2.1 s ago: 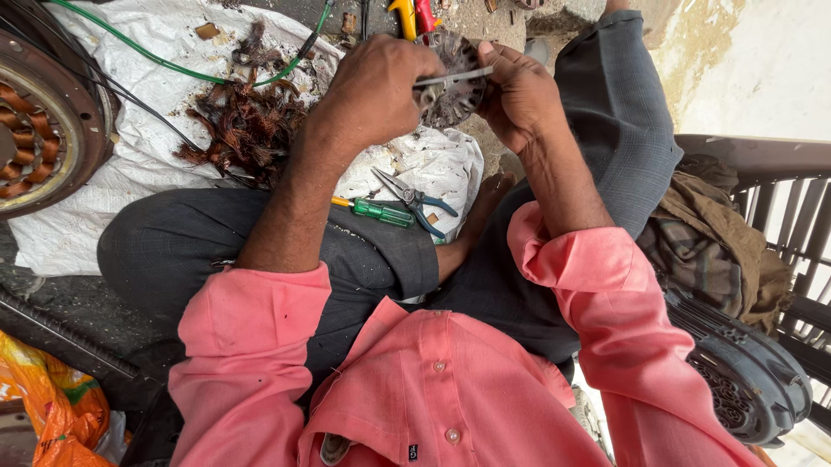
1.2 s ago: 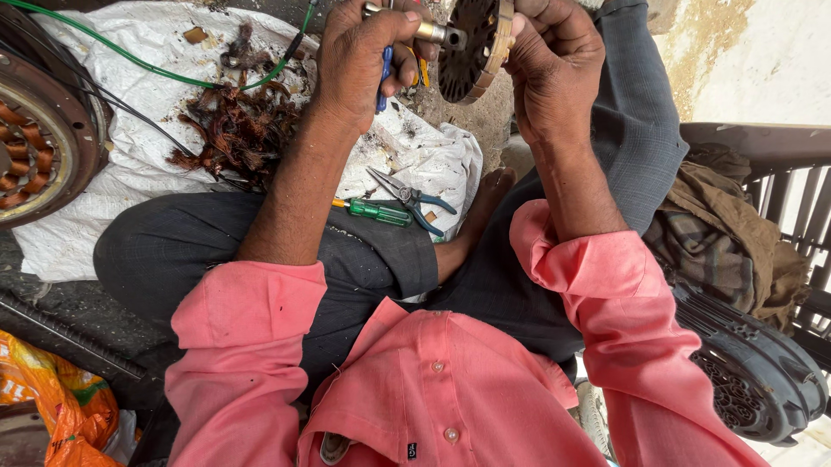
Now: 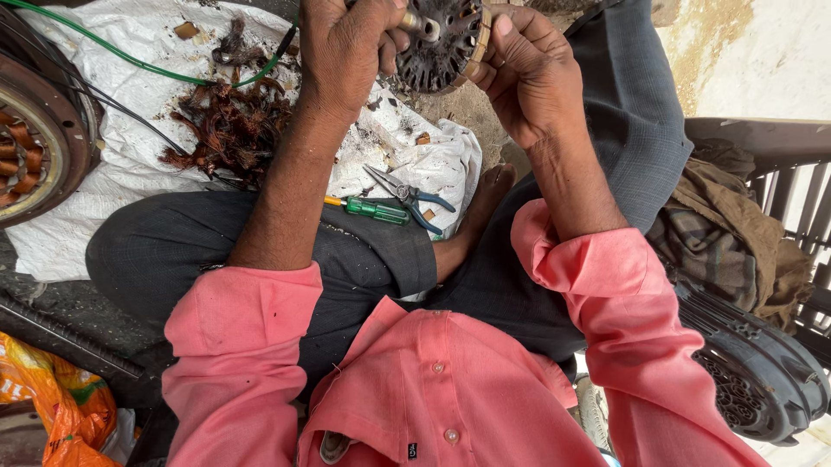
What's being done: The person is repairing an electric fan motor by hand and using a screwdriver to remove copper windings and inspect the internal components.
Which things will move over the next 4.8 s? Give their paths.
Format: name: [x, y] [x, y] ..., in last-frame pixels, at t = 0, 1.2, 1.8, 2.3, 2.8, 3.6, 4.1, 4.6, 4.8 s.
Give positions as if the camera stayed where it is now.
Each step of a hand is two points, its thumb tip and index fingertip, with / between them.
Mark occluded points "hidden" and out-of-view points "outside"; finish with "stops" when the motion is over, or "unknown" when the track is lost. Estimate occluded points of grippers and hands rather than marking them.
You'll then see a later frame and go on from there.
slotted metal fan stator with shaft: [440, 35] [435, 39] [427, 42] [431, 38] [427, 39] [425, 24] [430, 35] [423, 7] [422, 16]
blue-handled screwdriver: hidden [427, 52] [427, 70] [424, 50] [375, 23] [374, 7] [414, 49] [437, 54] [432, 66]
left hand: outside/[403, 7] [416, 27]/outside [421, 34]/outside [397, 18]/[394, 12] [390, 52]/[378, 14] [385, 41]/[369, 10] [423, 26]/outside [439, 55]/[419, 16] [451, 66]/[433, 14]
right hand: [506, 23]/[493, 20] [450, 49]/[469, 14] [431, 65]/[443, 22] [441, 48]/[452, 16] [473, 34]/[471, 19] [469, 29]/outside [449, 33]/[445, 18] [453, 23]/[444, 6] [468, 13]/[457, 17]

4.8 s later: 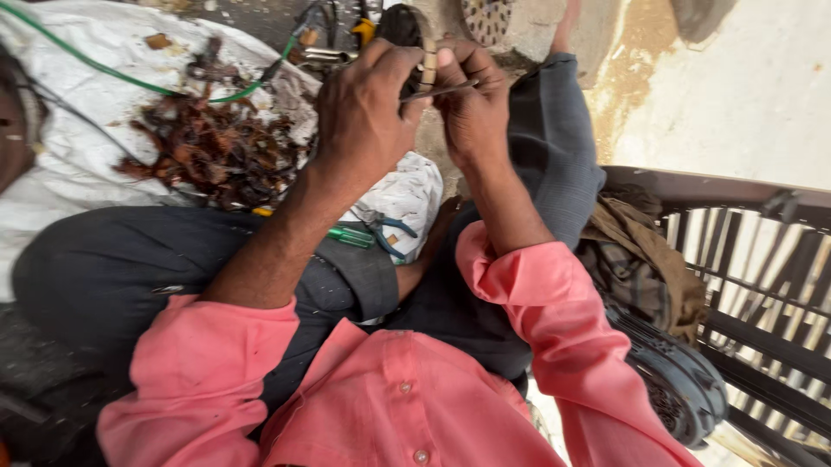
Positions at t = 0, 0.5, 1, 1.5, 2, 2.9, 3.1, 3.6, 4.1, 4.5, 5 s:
slotted metal fan stator with shaft: [408, 49] [424, 44] [418, 53] [401, 39] [410, 37] [401, 38] [397, 28] [425, 70] [429, 84] [423, 88] [448, 90]
blue-handled screwdriver: [415, 95] [410, 75] [398, 62] [395, 49] [388, 44] [386, 50] [393, 39] [403, 61] [412, 79] [400, 83] [417, 113]
left hand: [432, 96]/[420, 50] [416, 71]/[416, 29] [412, 67]/[415, 24] [405, 57]/[397, 15] [408, 61]/[404, 34] [409, 63]/[400, 20] [398, 43]/[392, 14] [345, 15]/[335, 40] [394, 88]/[398, 72] [395, 82]/[397, 84] [399, 104]/[399, 102]
right hand: [449, 52]/[438, 54] [443, 60]/[442, 51] [440, 57]/[433, 55] [442, 55]/[442, 43] [427, 57]/[426, 52] [439, 62]/[438, 70] [430, 66]/[443, 47] [468, 69]/[455, 59] [454, 97]/[451, 65] [447, 102]/[451, 58] [478, 89]/[471, 71]

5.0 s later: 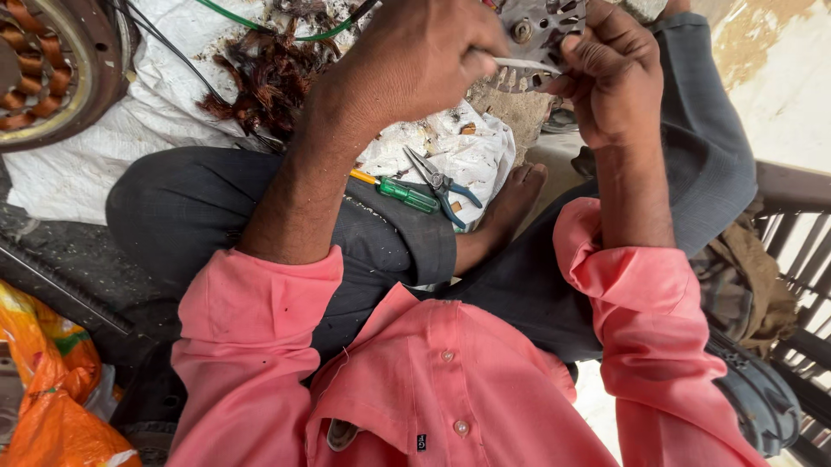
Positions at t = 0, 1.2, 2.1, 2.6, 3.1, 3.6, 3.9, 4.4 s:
slotted metal fan stator with shaft: [532, 34] [589, 3] outside [563, 2] [530, 18] [506, 22] [484, 39] [479, 40]
blue-handled screwdriver: [496, 60] [488, 29] [485, 23] outside [462, 13] [450, 35] [444, 47] [458, 40]
left hand: [477, 47]/[477, 45] [473, 33]/[464, 37] [466, 35]/[477, 19] outside [481, 24]/[476, 10] outside [442, 59]/[445, 45] [459, 48]/[447, 41]
right hand: [569, 35]/[565, 12] [648, 11]/outside [642, 19]/outside [605, 28]/outside [575, 36]/outside [539, 46]/[544, 8] [525, 52]/[522, 20] [512, 61]/[510, 30]

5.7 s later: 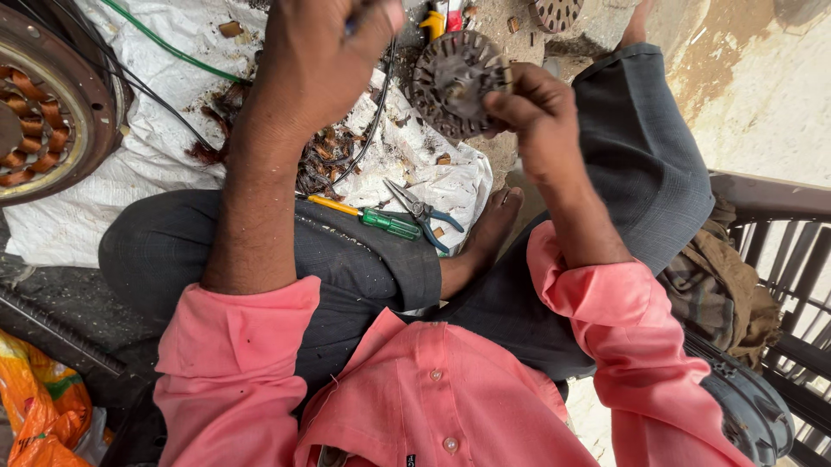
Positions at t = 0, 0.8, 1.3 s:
slotted metal fan stator with shaft: [461, 86] [575, 104] [613, 105]
left hand: [401, 23]/[394, 24] [553, 143]/[550, 111] outside
right hand: [492, 99]/[487, 93] [648, 56]/[546, 65] [671, 83]/[629, 49]

